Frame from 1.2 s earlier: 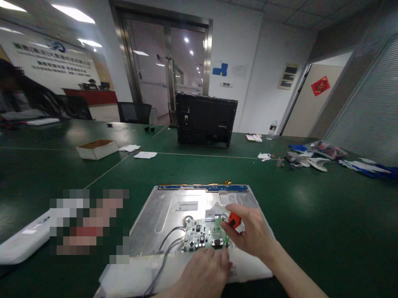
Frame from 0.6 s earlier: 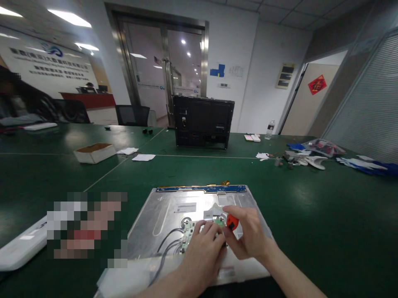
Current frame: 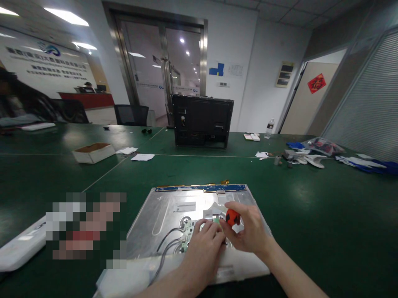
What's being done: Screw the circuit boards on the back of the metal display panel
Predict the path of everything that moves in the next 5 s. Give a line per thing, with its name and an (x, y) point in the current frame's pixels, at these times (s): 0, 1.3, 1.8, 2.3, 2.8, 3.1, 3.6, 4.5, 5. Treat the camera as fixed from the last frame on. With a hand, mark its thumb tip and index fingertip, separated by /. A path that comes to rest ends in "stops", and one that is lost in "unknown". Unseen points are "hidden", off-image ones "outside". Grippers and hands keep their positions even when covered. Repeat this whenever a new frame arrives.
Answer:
right hand: (224, 221)/(225, 210) (228, 224)/(224, 206) (227, 219)/(227, 204) (230, 223)/(227, 205) (224, 220)/(226, 206) (231, 223)/(226, 205) (227, 220)/(226, 206) (236, 214)/(230, 202) (226, 219)/(227, 206)

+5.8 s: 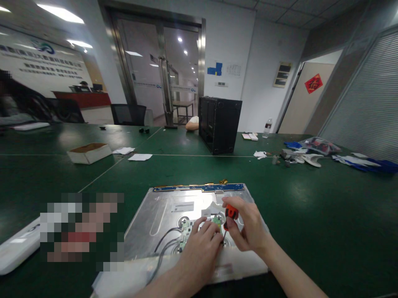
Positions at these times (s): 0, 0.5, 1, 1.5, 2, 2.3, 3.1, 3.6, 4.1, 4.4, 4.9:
right hand: (230, 221)/(222, 204) (225, 218)/(222, 205) (223, 216)/(221, 207) (228, 217)/(223, 201) (227, 222)/(221, 203) (228, 220)/(222, 205) (230, 221)/(222, 204) (223, 222)/(221, 207) (225, 218)/(222, 208) stops

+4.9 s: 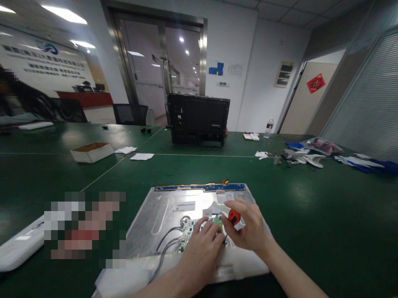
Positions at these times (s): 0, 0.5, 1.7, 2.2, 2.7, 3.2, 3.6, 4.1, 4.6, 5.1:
right hand: (226, 218)/(224, 208) (233, 223)/(223, 206) (228, 221)/(224, 208) (232, 225)/(223, 208) (226, 220)/(223, 209) (225, 219)/(224, 210) (232, 222)/(223, 207) (226, 222)/(223, 208) (224, 218)/(223, 208) (226, 217)/(224, 208)

